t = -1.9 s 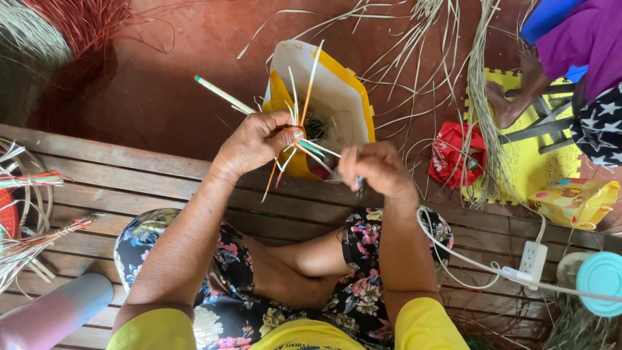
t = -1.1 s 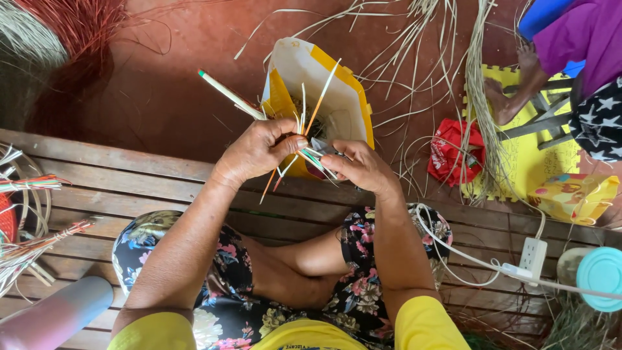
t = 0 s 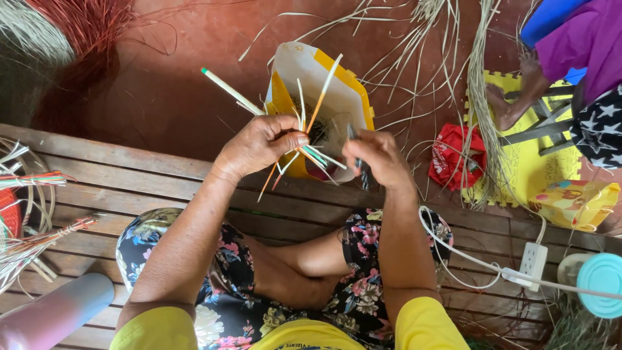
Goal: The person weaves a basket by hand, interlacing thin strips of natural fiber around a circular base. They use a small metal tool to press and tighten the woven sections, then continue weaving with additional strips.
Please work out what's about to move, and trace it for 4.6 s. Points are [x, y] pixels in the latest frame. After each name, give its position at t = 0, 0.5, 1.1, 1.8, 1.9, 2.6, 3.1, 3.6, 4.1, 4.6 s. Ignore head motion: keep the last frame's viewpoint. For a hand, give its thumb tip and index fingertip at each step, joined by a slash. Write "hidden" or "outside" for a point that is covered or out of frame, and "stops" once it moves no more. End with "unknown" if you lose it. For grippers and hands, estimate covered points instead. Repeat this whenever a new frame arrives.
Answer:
round woven fan with handle: [255, 111] [271, 113] [269, 111] [269, 111] [269, 112] [266, 111] [267, 111] [276, 113] stops
small knife with dark handle: [359, 158] [339, 152] [345, 164] [344, 173] [344, 174] [350, 146] [331, 162] [332, 172] [362, 181] [332, 158]
left hand: [307, 140]/[309, 138] [319, 163]/[323, 152] [302, 160]/[305, 152] [296, 159]/[300, 152] [296, 160]/[301, 152] [300, 159]/[300, 150] [305, 165]/[303, 154] [304, 176]/[310, 163] [303, 173]/[308, 162] [313, 178]/[318, 166]
right hand: [346, 147]/[348, 159] [317, 153]/[329, 158] [334, 156]/[339, 168] [332, 179]/[335, 181] [333, 181]/[336, 184] [338, 141]/[355, 157] [319, 161]/[327, 171] [319, 178]/[324, 183] [356, 171]/[355, 185] [317, 157]/[323, 164]

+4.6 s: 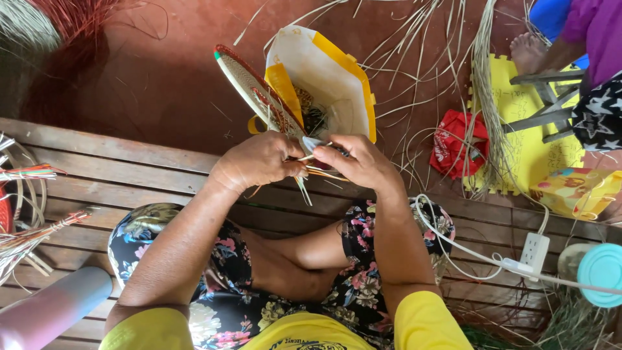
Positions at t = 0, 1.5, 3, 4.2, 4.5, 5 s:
round woven fan with handle: [268, 107] [277, 118] [285, 201] stops
small knife with dark handle: [328, 152] [375, 159] [363, 269] [294, 282] [302, 266] [308, 267]
left hand: [309, 173]/[314, 160] [303, 162]/[306, 154] [276, 268]/[277, 265] [254, 271]/[257, 269] [262, 272]/[265, 268] [265, 275]/[269, 269]
right hand: [313, 150]/[320, 157] [368, 147]/[364, 156] [360, 260]/[343, 248] [292, 280]/[285, 287] [300, 260]/[295, 263] [285, 263]/[288, 259]

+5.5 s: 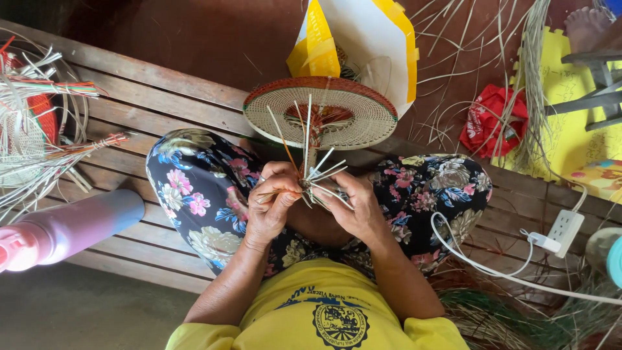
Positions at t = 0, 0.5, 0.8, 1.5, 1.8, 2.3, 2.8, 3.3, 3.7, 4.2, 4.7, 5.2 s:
round woven fan with handle: [318, 119] [318, 118] [318, 118] [342, 140] [382, 153] [372, 153] [303, 134] [366, 155] [389, 154] [389, 144] [389, 141] [394, 137]
small knife with dark handle: [335, 197] [335, 194] [335, 192] [354, 232] [389, 220] [372, 208] [325, 226] [377, 214] [393, 221] [392, 224] hidden hidden
left hand: [297, 191]/[300, 188] [298, 191]/[302, 188] [302, 190]/[306, 187] [348, 216]/[350, 215] [387, 233]/[391, 231] [368, 234]/[368, 227] [318, 238]/[315, 224] [369, 233]/[369, 228] [388, 231]/[389, 227] [378, 219]/[380, 219] [375, 214]/[375, 213] [382, 211]/[387, 212]
right hand: [316, 191]/[314, 186] [314, 190]/[315, 180] [319, 187]/[319, 179] [355, 205]/[353, 215] [385, 217]/[386, 217] [371, 213]/[369, 218] [316, 203]/[314, 209] [367, 214]/[364, 220] [384, 217]/[377, 210] [383, 216]/[378, 215] [387, 211]/[385, 201] [391, 214]/[386, 211]

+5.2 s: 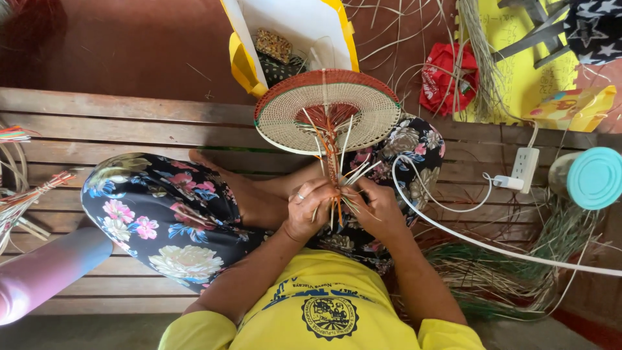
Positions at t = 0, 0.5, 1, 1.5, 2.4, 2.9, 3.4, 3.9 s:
round woven fan with handle: [328, 119] [335, 119] [334, 114] [313, 119] [238, 142] [233, 174] [223, 193] [221, 190]
small knife with dark handle: hidden hidden hidden [369, 175] [331, 87] [319, 179] [290, 251] [294, 260]
left hand: [333, 193]/[338, 193] [335, 200]/[345, 197] [335, 191]/[341, 189] [275, 160]/[281, 160] [224, 146]/[234, 146] [215, 225]/[220, 223] [240, 281]/[246, 269] [242, 287]/[253, 276]
right hand: [350, 193]/[346, 191] [353, 193]/[346, 194] [355, 193]/[350, 186] [361, 170]/[360, 186] [328, 56]/[322, 76] [313, 170]/[316, 183] [269, 251]/[283, 263] [265, 280]/[273, 271]

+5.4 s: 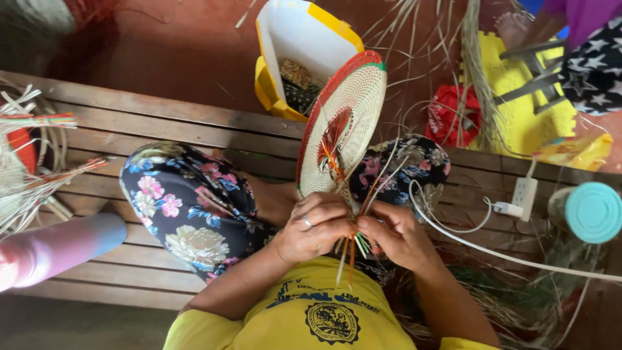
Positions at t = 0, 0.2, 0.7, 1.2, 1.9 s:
round woven fan with handle: [338, 136] [359, 135] [373, 132] [347, 100] [295, 81]
small knife with dark handle: hidden hidden hidden [423, 205] [361, 127]
left hand: [344, 233]/[357, 231] [376, 230]/[389, 229] [391, 235]/[395, 227] [330, 197]/[333, 199] [256, 162]/[258, 161]
right hand: [359, 223]/[357, 233] [389, 224]/[378, 233] [400, 231]/[402, 248] [416, 184]/[408, 214] [345, 81]/[342, 108]

